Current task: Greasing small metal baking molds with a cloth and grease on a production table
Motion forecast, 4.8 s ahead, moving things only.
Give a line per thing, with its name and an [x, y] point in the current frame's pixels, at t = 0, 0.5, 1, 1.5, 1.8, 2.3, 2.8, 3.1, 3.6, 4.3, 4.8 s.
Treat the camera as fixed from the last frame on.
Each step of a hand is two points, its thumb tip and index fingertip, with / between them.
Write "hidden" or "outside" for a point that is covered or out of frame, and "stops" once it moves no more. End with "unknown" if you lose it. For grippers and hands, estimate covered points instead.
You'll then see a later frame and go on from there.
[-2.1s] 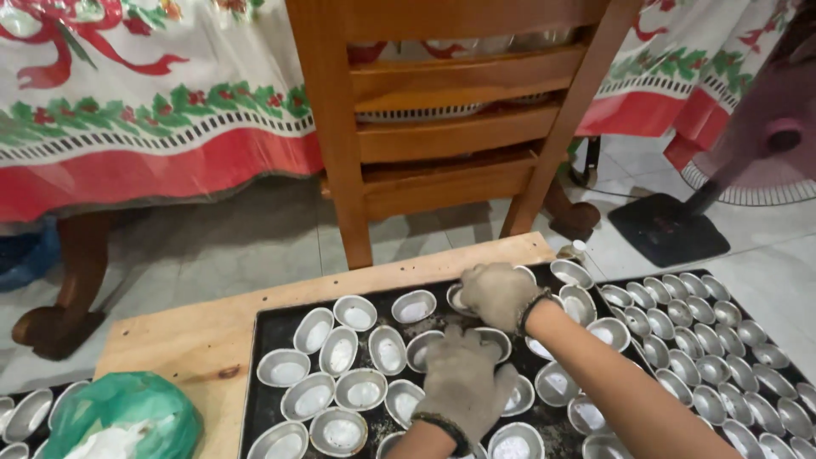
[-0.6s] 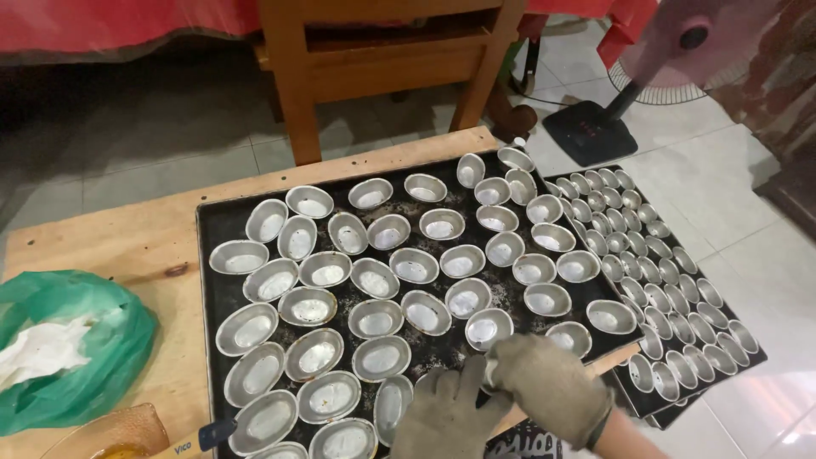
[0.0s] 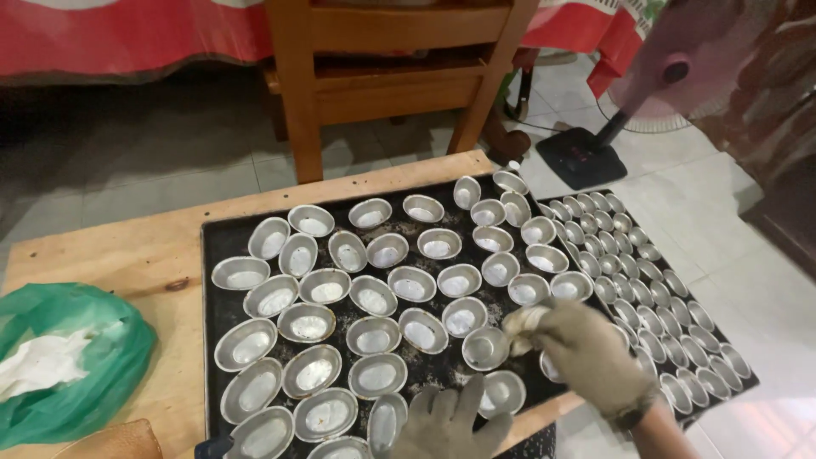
greasy white cloth wad: [522, 326] [478, 337] [468, 317] [457, 297] [457, 312] [453, 292] [448, 273] [450, 271] [483, 252] [467, 289] [473, 291]
left hand: [532, 405]/[498, 397] [514, 429]/[481, 359] [509, 434]/[482, 371] [501, 372]/[471, 316] [509, 375]/[471, 336] [504, 386]/[474, 336] [490, 332]/[470, 294] [484, 322]/[465, 292] [477, 327]/[462, 293] [453, 280]/[456, 289] [456, 285]/[457, 286]
right hand: [529, 331]/[515, 355] [498, 346]/[503, 346] [497, 350]/[497, 343] [478, 310]/[484, 322] [482, 313]/[477, 307] [481, 315]/[481, 317] [471, 277]/[469, 288] [454, 275]/[464, 296] [496, 270]/[489, 253] [468, 287]/[467, 290] [472, 302]/[471, 278]

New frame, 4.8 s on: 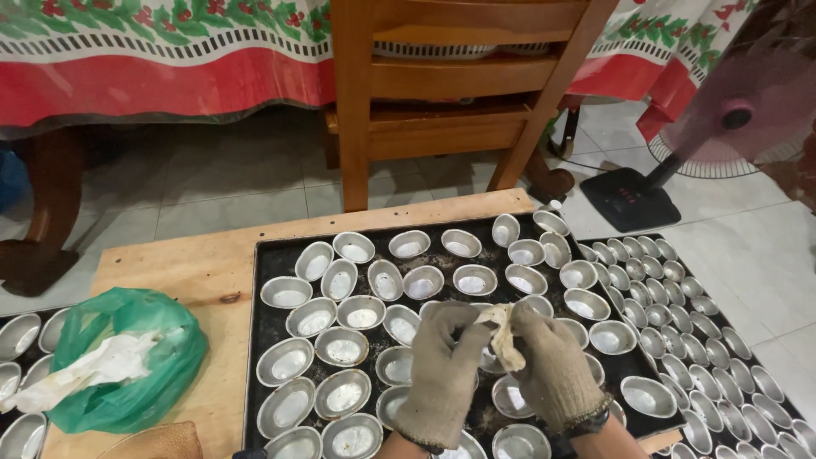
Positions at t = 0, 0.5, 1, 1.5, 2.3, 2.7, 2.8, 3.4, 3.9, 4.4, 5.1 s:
greasy white cloth wad: [502, 334] [503, 334] [494, 322] [512, 315] [482, 314] [472, 308] [474, 301] [504, 289] hidden hidden hidden
left hand: [485, 327]/[487, 329] [513, 349]/[501, 332] [480, 325]/[488, 312] [493, 347]/[506, 353] [499, 354]/[486, 342] [501, 377]/[481, 342] [495, 376]/[481, 338] [504, 383]/[480, 335] [515, 389]/[475, 360] [492, 329]/[482, 295] [488, 334]/[467, 291]
right hand: [501, 345]/[502, 320] [502, 322]/[494, 334] [483, 346]/[487, 354] [496, 332]/[499, 347] [486, 321]/[481, 329] [489, 330]/[486, 328] [488, 328]/[485, 329] [533, 298]/[509, 314] [475, 313]/[484, 314] [480, 281]/[478, 287] [475, 290]/[475, 290]

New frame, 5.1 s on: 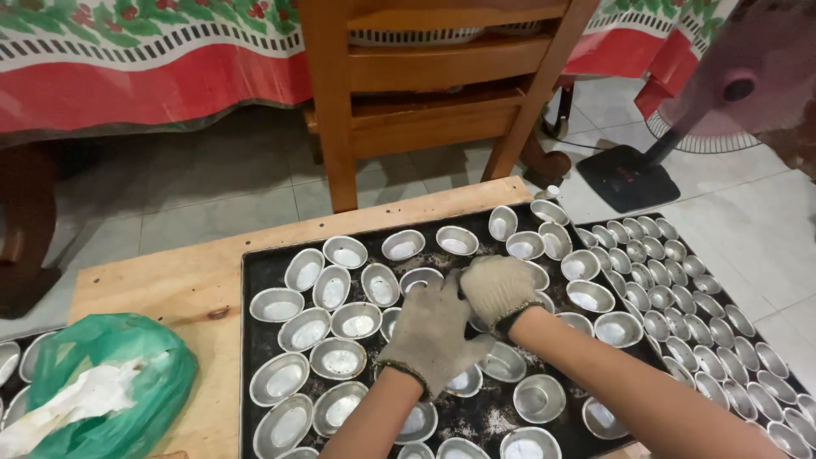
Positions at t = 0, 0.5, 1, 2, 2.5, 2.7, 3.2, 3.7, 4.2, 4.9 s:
greasy white cloth wad: hidden hidden [452, 228] hidden hidden hidden hidden [430, 230] hidden hidden
left hand: [492, 339]/[468, 293] [505, 344]/[465, 301] [493, 312]/[479, 288] [476, 296]/[459, 272] [484, 298]/[461, 273] [483, 299]/[465, 280] [478, 302]/[468, 264] [489, 299]/[469, 263] [478, 266]/[461, 255] [483, 271]/[460, 243]
right hand: [476, 289]/[477, 289] [477, 294]/[477, 290] [464, 237]/[457, 241] [458, 248]/[462, 253] [454, 255]/[446, 255] [453, 244]/[454, 246] [462, 256]/[452, 254] [456, 233]/[455, 233] [463, 247]/[465, 239] [454, 226]/[452, 229]

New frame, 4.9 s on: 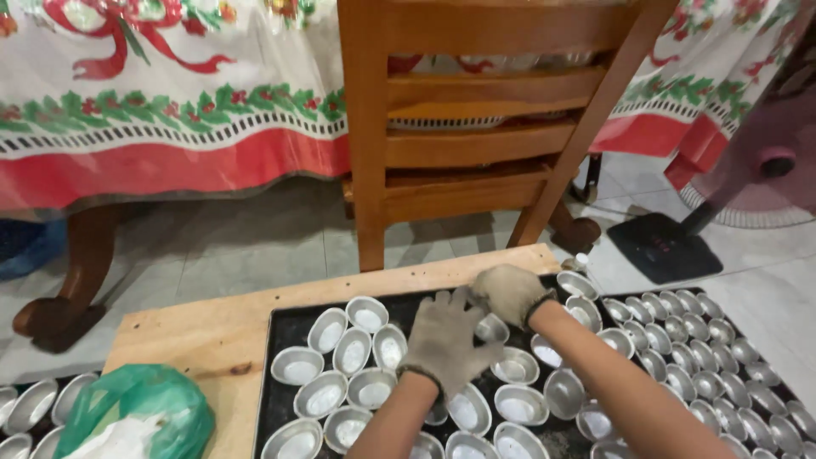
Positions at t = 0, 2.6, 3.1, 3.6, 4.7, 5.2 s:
oval metal mold: hidden hidden [459, 351] [446, 334] stops
left hand: [508, 349]/[485, 315] [470, 321]/[451, 312] [482, 391]/[457, 362] [456, 399]/[444, 362] [451, 397]/[438, 362] [449, 392]/[437, 360]

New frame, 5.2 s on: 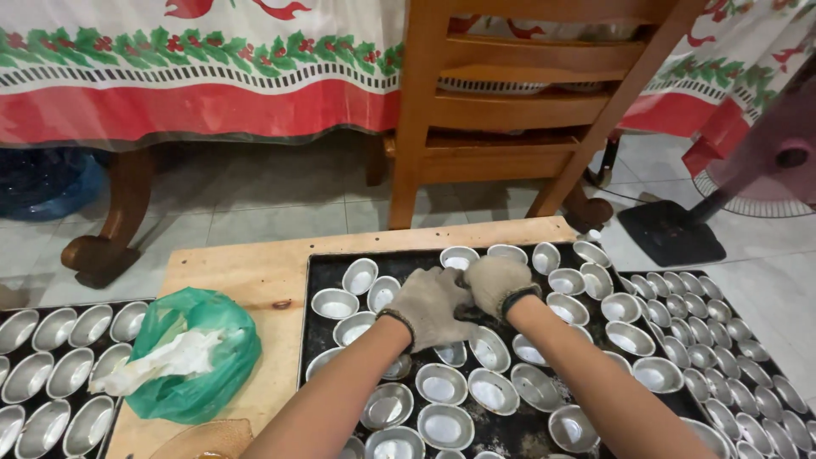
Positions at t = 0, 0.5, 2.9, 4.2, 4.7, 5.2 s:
greasy white cloth wad: hidden hidden [586, 346] [473, 300] hidden hidden
left hand: [481, 332]/[467, 308] [478, 332]/[468, 308] [510, 364]/[501, 329] [492, 359]/[481, 320] [500, 372]/[478, 340] [501, 370]/[484, 329]
right hand: [476, 285]/[482, 289] [461, 274]/[466, 280] [560, 336]/[559, 333] [472, 308]/[484, 310] [487, 311]/[489, 315] [488, 313]/[487, 319]

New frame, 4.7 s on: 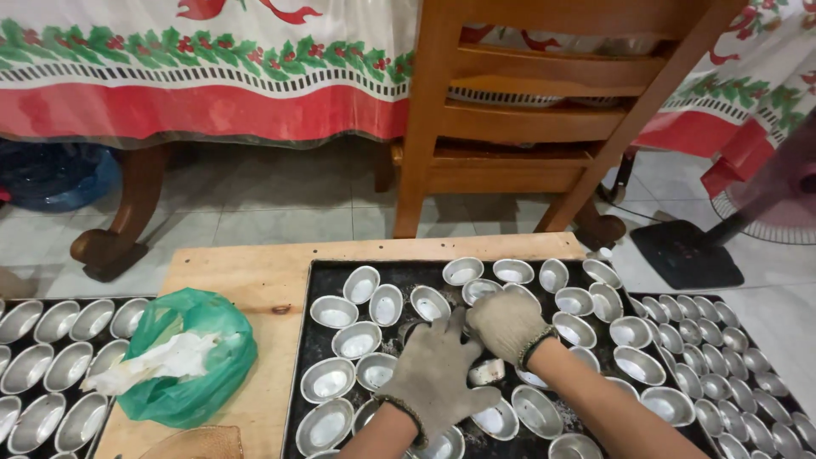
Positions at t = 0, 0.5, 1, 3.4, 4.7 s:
left hand: [499, 393]/[478, 358] [500, 392]/[484, 347] [504, 388]/[482, 348] [500, 378]/[500, 361] [370, 323]/[424, 313]

